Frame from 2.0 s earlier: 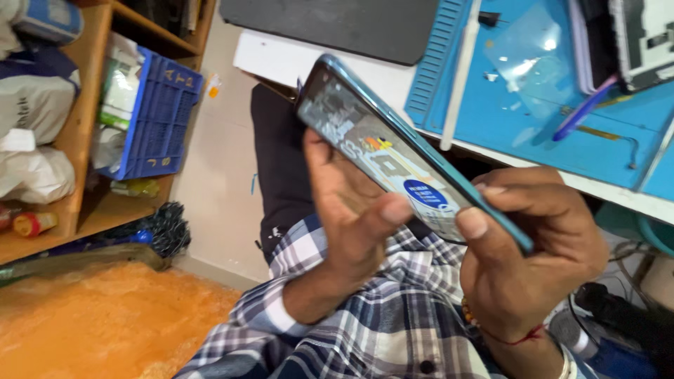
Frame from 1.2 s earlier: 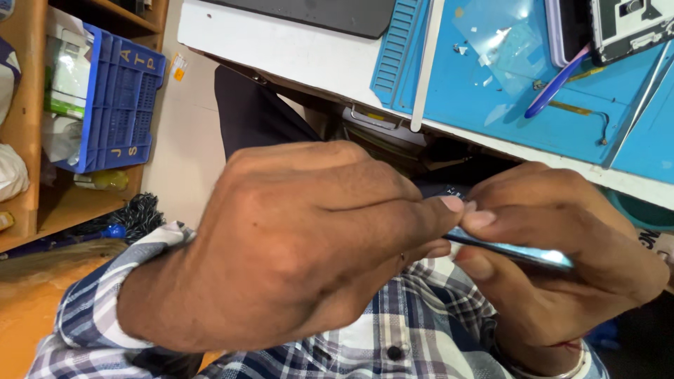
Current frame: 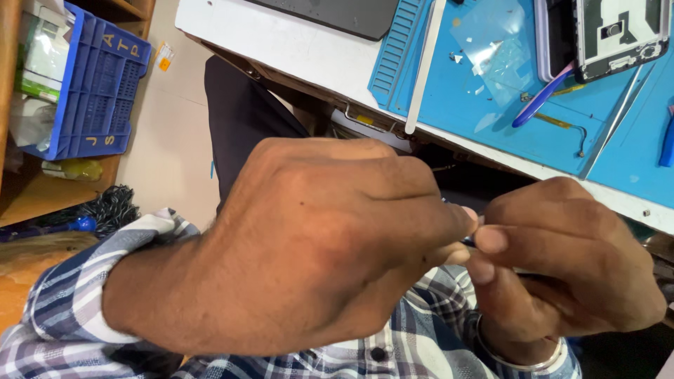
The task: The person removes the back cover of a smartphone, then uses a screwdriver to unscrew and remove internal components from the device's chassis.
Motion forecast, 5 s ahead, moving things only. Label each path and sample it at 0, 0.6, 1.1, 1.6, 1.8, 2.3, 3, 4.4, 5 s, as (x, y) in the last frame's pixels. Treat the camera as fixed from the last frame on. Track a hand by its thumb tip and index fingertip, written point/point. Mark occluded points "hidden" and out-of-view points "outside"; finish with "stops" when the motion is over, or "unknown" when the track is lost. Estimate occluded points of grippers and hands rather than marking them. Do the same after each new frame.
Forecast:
blue smartphone with open back: (465, 240) (477, 244) (461, 238) (512, 249) (518, 247) (485, 255) (414, 273) (529, 261) (522, 314)
left hand: (454, 252)/(462, 228) (454, 250)/(469, 229) (446, 240)/(451, 207) (484, 260)/(498, 222) (476, 254)/(490, 234) (463, 285)/(472, 255) (409, 245)/(416, 233) (483, 241)/(482, 223) (514, 307)/(515, 289)
right hand: (465, 248)/(495, 225) (524, 260)/(540, 243) (530, 261)/(562, 233) (639, 298)/(629, 255) (633, 282)/(634, 250) (602, 254)/(596, 211) (464, 217)/(447, 206) (588, 228)/(597, 220) (610, 260)/(602, 238)

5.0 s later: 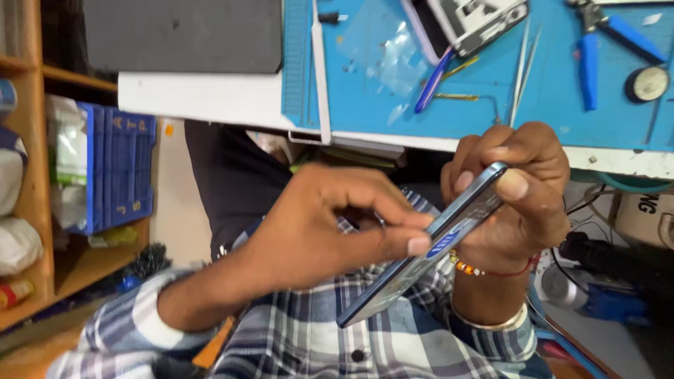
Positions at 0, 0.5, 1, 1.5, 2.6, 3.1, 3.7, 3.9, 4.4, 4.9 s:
blue smartphone with open back: (427, 251) (392, 279) (384, 235) (394, 193) (397, 181) (333, 148) (315, 57) (323, 55) (331, 59) (329, 48)
left hand: (412, 244)/(416, 228) (375, 257)/(380, 238) (381, 226)/(385, 207) (370, 198)/(366, 180) (361, 187)/(356, 168) (311, 168)/(300, 141) (286, 151)/(317, 152) (284, 150)/(312, 137) (297, 143)/(327, 133) (290, 136)/(286, 128)
right hand: (507, 181)/(496, 161) (432, 208)/(416, 197) (449, 178)/(435, 169) (453, 200)/(465, 173) (480, 181)/(474, 164) (360, 219)/(386, 214) (283, 235)/(292, 187) (317, 123)/(352, 63) (328, 89)/(340, 56) (320, 100)/(345, 75)

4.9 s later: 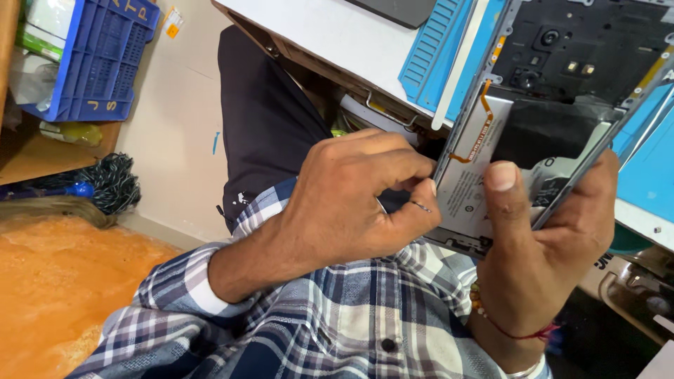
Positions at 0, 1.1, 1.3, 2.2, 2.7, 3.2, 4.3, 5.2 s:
blue smartphone with open back: (542, 121) (519, 131) (511, 133) (623, 185) (535, 174) (422, 169) (409, 154) (439, 162)
left hand: (429, 190)/(424, 177) (431, 204)/(429, 199) (439, 199)/(439, 201) (551, 269)/(551, 256) (500, 163)/(488, 101) (304, 14)/(467, 74) outside/(477, 56) (404, 43)/outside
right hand: (496, 171)/(531, 151) (497, 174)/(513, 140) (513, 167)/(513, 129) (502, 169)/(478, 142) (462, 185)/(434, 165) (476, 193)/(371, 192) (414, 239)/(483, 139) (406, 267)/(451, 123)

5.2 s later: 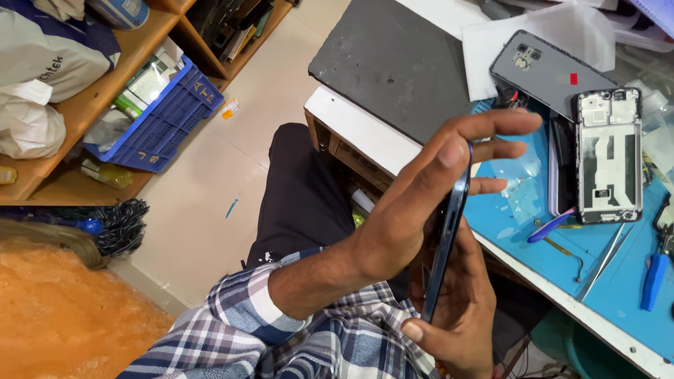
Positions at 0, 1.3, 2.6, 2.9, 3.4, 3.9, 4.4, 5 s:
blue smartphone with open back: (447, 232) (429, 202) (407, 129) (441, 159) (444, 211) (442, 185) (458, 227) (458, 227)
left hand: (447, 153)/(512, 131) (397, 118)/(436, 143) (374, 93)/(364, 75) (413, 128)/(406, 94) (365, 185)/(365, 146) (400, 173)/(400, 122) (385, 283)/(390, 276) (364, 247)/(370, 236)
right hand: (407, 318)/(453, 214) (485, 283)/(525, 253) (417, 191)/(465, 138) (452, 223)/(509, 165) (469, 270)/(506, 207) (484, 340)/(538, 327) (366, 289)/(370, 279) (376, 239)/(377, 231)

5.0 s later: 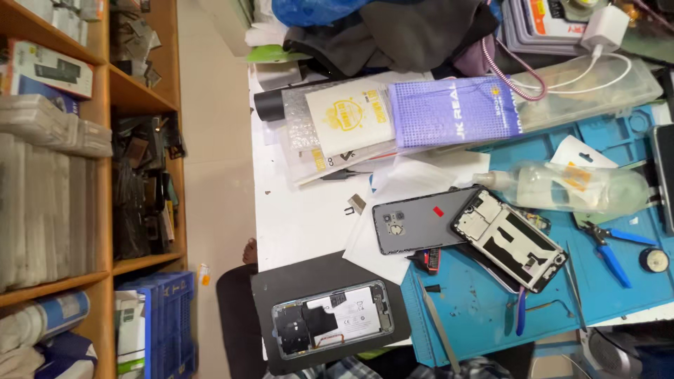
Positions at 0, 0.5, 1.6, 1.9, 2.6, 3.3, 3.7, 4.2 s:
grey screwdriver with red cap: (339, 175) (339, 175) (390, 261) outside (524, 352) (526, 345) (367, 336) (285, 317)
left hand: (343, 326)/(343, 311) (354, 345)/(353, 322) outside/(328, 368) outside outside (290, 373)/(292, 355) (298, 328)/(292, 310) (292, 322)/(288, 313)
right hand: (349, 309)/(348, 298) (351, 326)/(350, 310) (410, 278)/(419, 267) outside (504, 327)/(514, 325) (514, 336)/(515, 334) (367, 319)/(371, 320) (296, 298)/(289, 292)

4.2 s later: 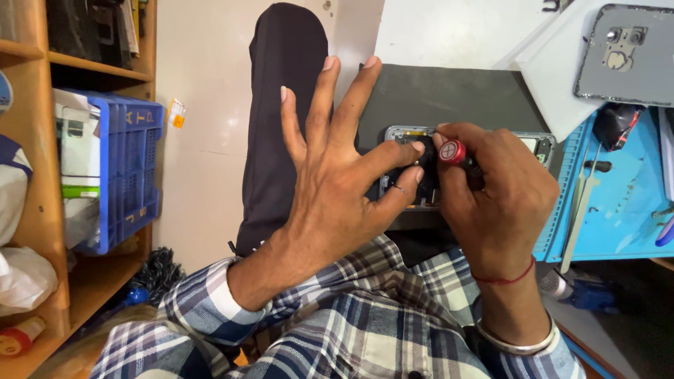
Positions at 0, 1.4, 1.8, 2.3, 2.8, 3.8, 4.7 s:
grey screwdriver with red cap: (459, 159) (459, 165) (473, 160) (476, 156) (518, 135) (480, 141) (483, 150)
right hand: (447, 141)/(446, 128) (439, 149)/(438, 135) (433, 134)/(438, 122) (436, 141)/(437, 124) (468, 136)/(475, 121) (440, 134)/(454, 127) (439, 145)/(440, 125)

